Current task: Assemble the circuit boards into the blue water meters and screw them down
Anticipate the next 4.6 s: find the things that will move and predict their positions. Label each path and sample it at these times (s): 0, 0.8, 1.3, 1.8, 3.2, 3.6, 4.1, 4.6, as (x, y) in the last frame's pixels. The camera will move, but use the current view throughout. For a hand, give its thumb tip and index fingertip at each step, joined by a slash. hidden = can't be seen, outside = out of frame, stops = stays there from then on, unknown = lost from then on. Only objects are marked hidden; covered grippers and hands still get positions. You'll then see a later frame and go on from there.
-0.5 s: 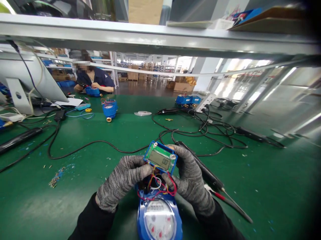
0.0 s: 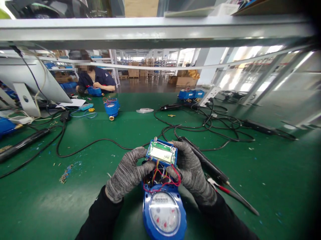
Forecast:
LCD circuit board in blue water meter holder: (162, 153) (161, 156) (150, 153) (152, 159) (151, 163) stops
red-handled pliers: (219, 187) (219, 187) (219, 187) (219, 187) hidden (171, 169) stops
left hand: (154, 164)/(156, 151) (153, 156)/(156, 145) (150, 155)/(156, 151) stops
right hand: (167, 169)/(171, 146) (164, 174)/(170, 148) (197, 183)/(195, 160) (221, 213)/(225, 189) unknown

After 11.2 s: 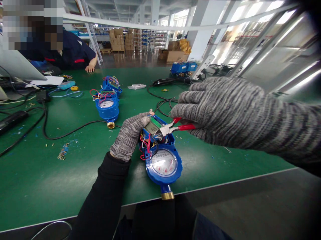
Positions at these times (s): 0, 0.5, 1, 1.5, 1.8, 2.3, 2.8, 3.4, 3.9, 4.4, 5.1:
red-handled pliers: (175, 125) (175, 126) (175, 127) (174, 128) (174, 127) (172, 130) (175, 139) (175, 143) stops
right hand: (185, 125)/(173, 114) (185, 126)/(177, 116) (186, 126)/(177, 116) (181, 128)/(175, 117) (184, 128)/(175, 116) (183, 122)/(177, 121) (178, 138)/(177, 128) (175, 146)/(176, 137) (176, 146)/(177, 136) (176, 146)/(175, 138) (175, 147)/(175, 143)

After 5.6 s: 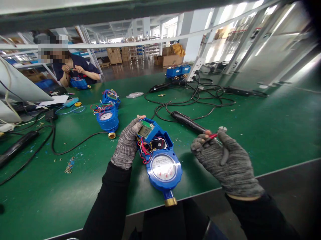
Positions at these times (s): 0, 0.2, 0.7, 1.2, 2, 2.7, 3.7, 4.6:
LCD circuit board in blue water meter holder: (145, 130) (146, 130) (157, 131) (160, 131) (162, 131) (161, 131) (148, 131) (144, 131)
red-handled pliers: (216, 137) (217, 136) (191, 151) (188, 153) (189, 153) (188, 153) (206, 148) (211, 150)
left hand: (142, 123)/(144, 117) (143, 123)/(145, 117) (153, 135)/(147, 118) (157, 138)/(154, 122) (160, 140)/(161, 124) (160, 141)/(163, 127) (144, 124)/(143, 117) (140, 124)/(143, 118)
right hand: (219, 133)/(214, 132) (215, 135)/(209, 134) (187, 154)/(188, 151) (186, 155)/(189, 157) (186, 155)/(188, 156) (185, 154)/(187, 158) (209, 141)/(204, 141) (216, 154)/(209, 144)

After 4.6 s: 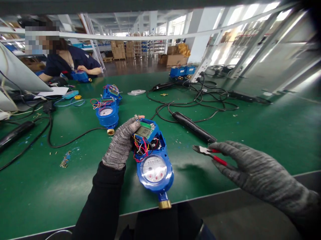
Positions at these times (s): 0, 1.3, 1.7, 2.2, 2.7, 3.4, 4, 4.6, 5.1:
LCD circuit board in blue water meter holder: (144, 130) (150, 137) stops
red-handled pliers: (212, 154) (173, 136) (172, 137) (171, 138) (172, 138) (172, 141) stops
left hand: (141, 123)/(144, 117) (146, 128)/(148, 120) (147, 128)/(149, 120) (147, 129)/(149, 121) (148, 130)/(151, 121) stops
right hand: (217, 159)/(210, 148) (186, 129)/(173, 123) (182, 127)/(172, 124) (180, 128)/(170, 125) (182, 127)/(173, 128) (177, 137)/(171, 130) (177, 135)/(171, 130) (176, 138)/(171, 131) (176, 138)/(170, 131)

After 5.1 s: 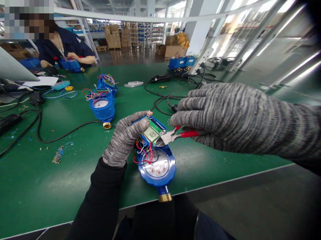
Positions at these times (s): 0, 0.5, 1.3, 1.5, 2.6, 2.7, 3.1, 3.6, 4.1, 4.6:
LCD circuit board in blue water meter holder: (152, 131) (152, 131) (152, 131) (152, 132) (160, 122) (159, 122) (149, 117) (148, 116) (154, 116) (150, 120)
red-handled pliers: (177, 134) (177, 134) (177, 134) (176, 135) (226, 145) stops
left hand: (151, 122)/(152, 112) (152, 122)/(152, 113) (152, 122)/(152, 113) (151, 122)/(152, 112) (159, 122)/(149, 104) (158, 121)/(146, 104) (155, 119)/(133, 109) (158, 120)/(158, 116) (164, 125)/(163, 123) (161, 122)/(155, 118)
right hand: (182, 130)/(173, 123) (183, 129)/(174, 122) (176, 133)/(171, 123) (174, 133)/(172, 123) (193, 134)/(187, 132) (177, 134)/(173, 136) (173, 122)/(169, 120) (171, 126)/(167, 125) (178, 118)/(174, 120) (172, 126)/(167, 124)

